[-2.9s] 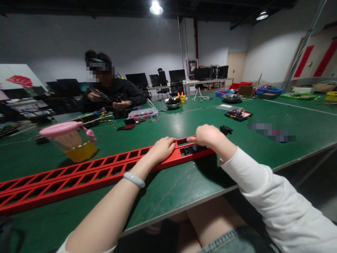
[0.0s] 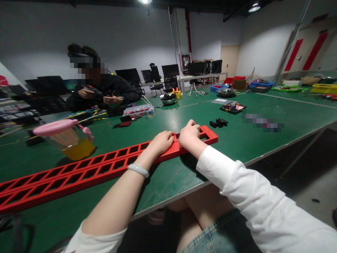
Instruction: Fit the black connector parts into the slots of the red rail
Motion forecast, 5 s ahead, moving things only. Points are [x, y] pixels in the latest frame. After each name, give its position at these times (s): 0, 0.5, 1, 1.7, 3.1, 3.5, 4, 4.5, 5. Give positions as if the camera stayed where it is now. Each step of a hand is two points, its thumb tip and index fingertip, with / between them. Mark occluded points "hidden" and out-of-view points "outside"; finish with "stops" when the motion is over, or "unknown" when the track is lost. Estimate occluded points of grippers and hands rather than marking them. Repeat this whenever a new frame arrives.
small black connector: [213, 124] [213, 124] [213, 124] [213, 124] [213, 124] [213, 124] [213, 124] [210, 120] [198, 111]
black connector cluster: [193, 138] [220, 126] [229, 131] stops
right hand: [184, 135]/[188, 131] [214, 131]/[219, 123] [219, 134]/[225, 128] [221, 134]/[228, 125] [218, 132]/[231, 125] [218, 129]/[229, 119] [219, 122]/[209, 116] [216, 127]/[207, 122] [198, 124]/[193, 115]

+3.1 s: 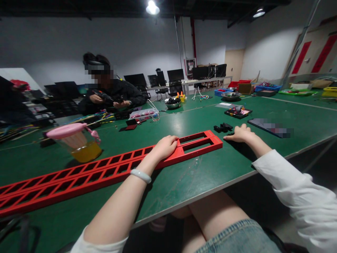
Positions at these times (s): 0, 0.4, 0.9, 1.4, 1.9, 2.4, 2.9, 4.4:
small black connector: [217, 129] [217, 129] [217, 129] [215, 128] [201, 122] [190, 134] [190, 136] [183, 139]
left hand: [177, 141]/[179, 139] [177, 141]/[179, 139] [177, 142]/[179, 139] [177, 141]/[179, 140] [176, 141]/[178, 139] [175, 142]/[176, 141] [172, 137]/[171, 140] [174, 140]/[173, 142]
right hand: [223, 137]/[236, 130] [223, 133]/[234, 124] [224, 126]/[214, 120] [221, 131]/[212, 126] [202, 128]/[197, 119] [191, 140]/[184, 132] [190, 143]/[182, 134] [186, 143]/[180, 135]

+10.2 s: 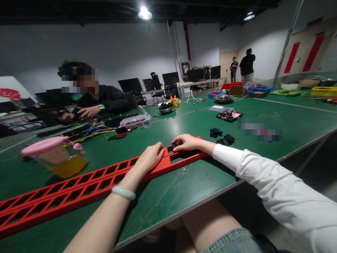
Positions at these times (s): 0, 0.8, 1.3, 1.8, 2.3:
right hand: [174, 151]/[171, 145] [175, 152]/[172, 145] [174, 152]/[171, 145] [174, 152]/[172, 147] [172, 159]/[169, 149]

